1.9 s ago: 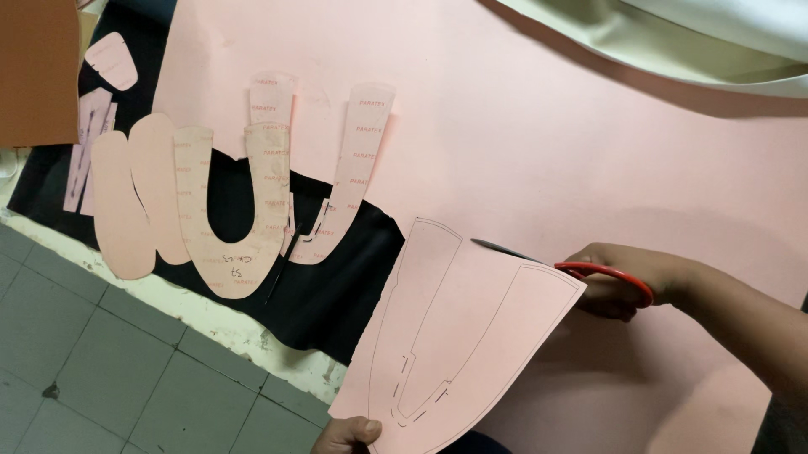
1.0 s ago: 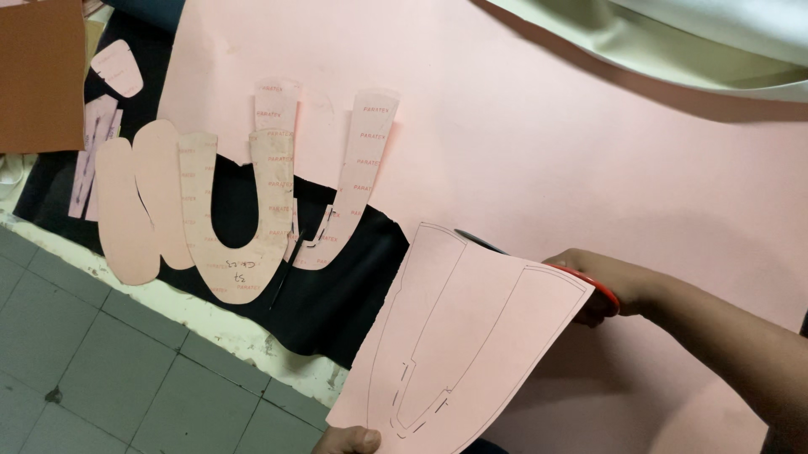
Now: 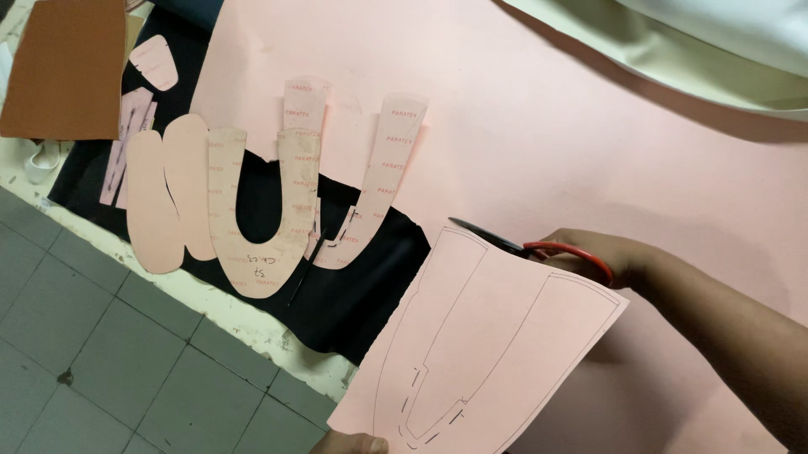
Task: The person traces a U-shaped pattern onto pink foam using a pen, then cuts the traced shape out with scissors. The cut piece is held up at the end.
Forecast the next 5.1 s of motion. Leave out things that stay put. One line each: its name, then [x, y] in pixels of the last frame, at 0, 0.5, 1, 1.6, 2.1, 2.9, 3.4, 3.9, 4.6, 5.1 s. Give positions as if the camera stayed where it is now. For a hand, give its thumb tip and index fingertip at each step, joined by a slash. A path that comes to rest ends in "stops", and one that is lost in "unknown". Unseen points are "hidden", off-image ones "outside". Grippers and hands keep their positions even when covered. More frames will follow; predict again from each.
red-handled scissors: [530, 250] [518, 235] [537, 241] [438, 317] [422, 327] [435, 288] [442, 266] [442, 273] [532, 449] outside
pink foam piece with traced U pattern: [471, 347] [473, 342] [470, 339] [466, 345] [466, 345] [466, 345] [466, 345] [466, 345] [446, 372] [549, 425]
left hand: [377, 426]/[393, 385] [375, 423]/[390, 383] [386, 404]/[398, 368] [390, 256]/[417, 258] [428, 214]/[436, 226] [438, 217]/[436, 231] [437, 217]/[433, 229] [427, 228]/[441, 237] [418, 332]/[427, 333] [409, 375]/[415, 363]
right hand: [531, 269]/[530, 277] [527, 253]/[542, 261] [542, 263]/[557, 268] [451, 303]/[415, 328] [418, 327]/[399, 337] [415, 288]/[412, 301] [419, 270]/[420, 286] [419, 283]/[419, 291] [496, 441]/[506, 438] outside

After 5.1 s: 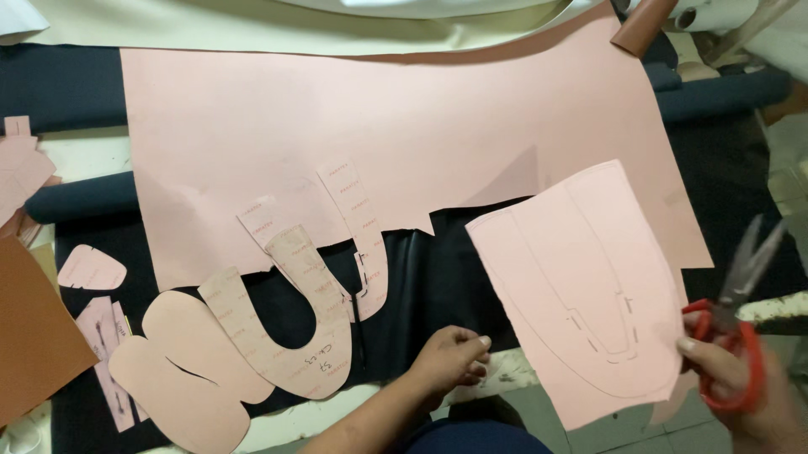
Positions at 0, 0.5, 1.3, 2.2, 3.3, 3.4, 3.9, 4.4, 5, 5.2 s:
red-handled scissors: [728, 315] [666, 230] [463, 264] [469, 266] [466, 250] [466, 249] [473, 233] [479, 224] [485, 213] [486, 208]
pink foam piece with traced U pattern: [587, 290] [518, 283] [368, 207] [376, 202] [388, 202] [391, 206] [406, 233] stops
left hand: [486, 337]/[478, 333] [405, 274]/[404, 263] [396, 269]/[398, 252] [411, 275]/[418, 266] [400, 277]/[415, 271] [405, 283]/[419, 280] [414, 299]/[419, 288] [414, 306]/[419, 299] [388, 296]/[396, 292] [371, 300]/[373, 283]
right hand: [686, 342]/[683, 325] [632, 260]/[632, 247] [455, 294]/[447, 280] [459, 289]/[464, 290] [469, 275]/[451, 273] [466, 264]/[450, 264] [461, 243]/[456, 263] [465, 233]/[470, 255] [477, 219]/[474, 242] [478, 212]/[472, 235]

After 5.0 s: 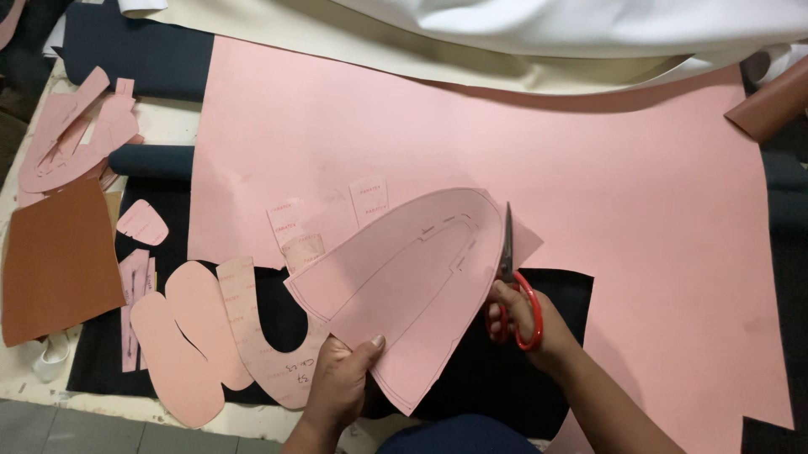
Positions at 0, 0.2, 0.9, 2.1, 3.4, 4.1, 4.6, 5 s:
red-handled scissors: [513, 276] [515, 271] [543, 271] [526, 320] [479, 346] [463, 340] stops
pink foam piece with traced U pattern: [404, 290] [398, 291] [395, 312] [388, 332] [359, 192] [409, 204] stops
left hand: [382, 334]/[394, 330] [363, 332]/[374, 313] [351, 340]/[356, 314] [329, 357]/[336, 334] [370, 284]/[363, 252] [398, 300]/[389, 266] [402, 298]/[395, 265] [402, 300]/[396, 267]
right hand: [501, 280]/[492, 302] [505, 273]/[493, 294] [528, 280]/[520, 296] [513, 338]/[516, 342] [470, 376]/[471, 353] [445, 370]/[451, 345] stops

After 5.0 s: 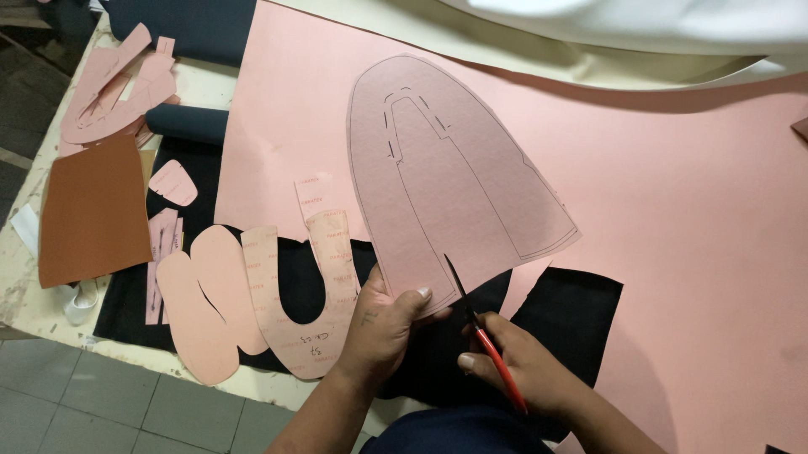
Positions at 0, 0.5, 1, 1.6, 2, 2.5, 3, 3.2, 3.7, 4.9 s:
red-handled scissors: [478, 329] [480, 328] [480, 334] [483, 333] [485, 338] [478, 346] [471, 339] [469, 335] [470, 322] [475, 319]
pink foam piece with traced U pattern: [444, 192] [445, 191] [447, 211] [460, 227] [455, 238] [446, 235] [464, 260] [460, 258] [468, 260] [476, 281]
left hand: [424, 287]/[421, 253] [426, 288]/[423, 256] [414, 272]/[415, 248] [427, 286]/[426, 262] [409, 276]/[415, 258] [395, 268]/[405, 255] [412, 283]/[419, 270] [410, 284]/[417, 269] [424, 292]/[432, 277] [405, 269]/[415, 266]
right hand: [460, 358]/[467, 332] [465, 355]/[478, 362] [464, 365]/[478, 369] [467, 363]/[470, 361] [470, 369]/[468, 360] [467, 378]/[475, 378] [464, 375]/[451, 364] [458, 363]/[450, 362] [462, 343]/[453, 343] [470, 333]/[460, 345]

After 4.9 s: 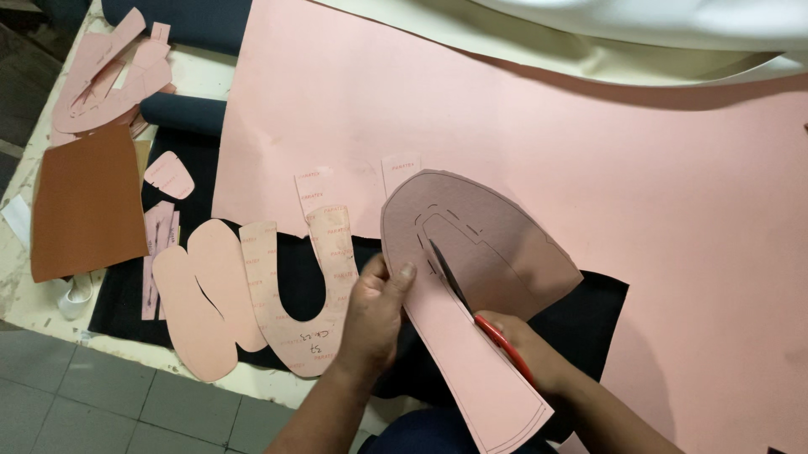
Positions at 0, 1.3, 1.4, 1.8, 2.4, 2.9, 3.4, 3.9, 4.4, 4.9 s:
red-handled scissors: [477, 318] [467, 272] [472, 272] [479, 280] [488, 278] [474, 282] [478, 296] [465, 308] [469, 307] [469, 297]
pink foam piece with traced U pattern: [480, 280] [507, 276] [509, 268] [519, 268] [520, 259] [513, 265] [519, 273] [505, 283] [511, 284] [514, 278]
left hand: [408, 267]/[417, 264] [425, 292]/[429, 278] [430, 298]/[439, 284] [403, 286]/[405, 264] [406, 303]/[406, 287] [402, 307]/[402, 285] [399, 305]/[402, 273] [395, 295]/[400, 276] [403, 298]/[408, 286] [411, 305]/[410, 294]
right hand: [472, 332]/[462, 344] [482, 352]/[477, 366] [479, 353]/[474, 370] [483, 361]/[472, 362] [482, 361]/[473, 359] [484, 364]/[474, 361] [490, 374]/[494, 377] [503, 383]/[489, 362] [507, 368]/[488, 358] [507, 345]/[482, 350]

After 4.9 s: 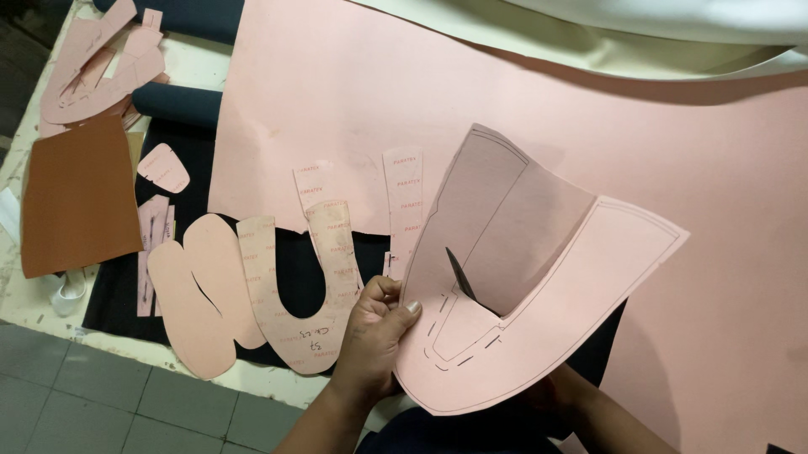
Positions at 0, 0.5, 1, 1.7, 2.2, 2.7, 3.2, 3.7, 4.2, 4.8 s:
red-handled scissors: [470, 293] [464, 281] [461, 279] [463, 293] [455, 285] [416, 273] [374, 298] [395, 258] [440, 269] [469, 318]
pink foam piece with traced U pattern: [518, 275] [490, 258] [476, 258] [480, 276] [478, 270] [453, 260] [276, 348] [432, 254] [424, 252] [412, 248]
left hand: [413, 301]/[411, 290] [430, 309]/[436, 291] [423, 296]/[429, 278] [430, 285]/[437, 262] [404, 272]/[409, 253] [379, 282]/[406, 272] [292, 289]/[309, 265] [357, 279]/[358, 262] [351, 273]/[352, 257] [348, 267]/[357, 252]
right hand: [508, 341]/[482, 345] [496, 341]/[469, 342] [488, 350]/[466, 350] [496, 359]/[480, 358] [488, 346]/[479, 344] [470, 338]/[478, 324] [392, 321]/[408, 294] [443, 317]/[451, 317] [459, 355]/[460, 357] [475, 344]/[472, 341]

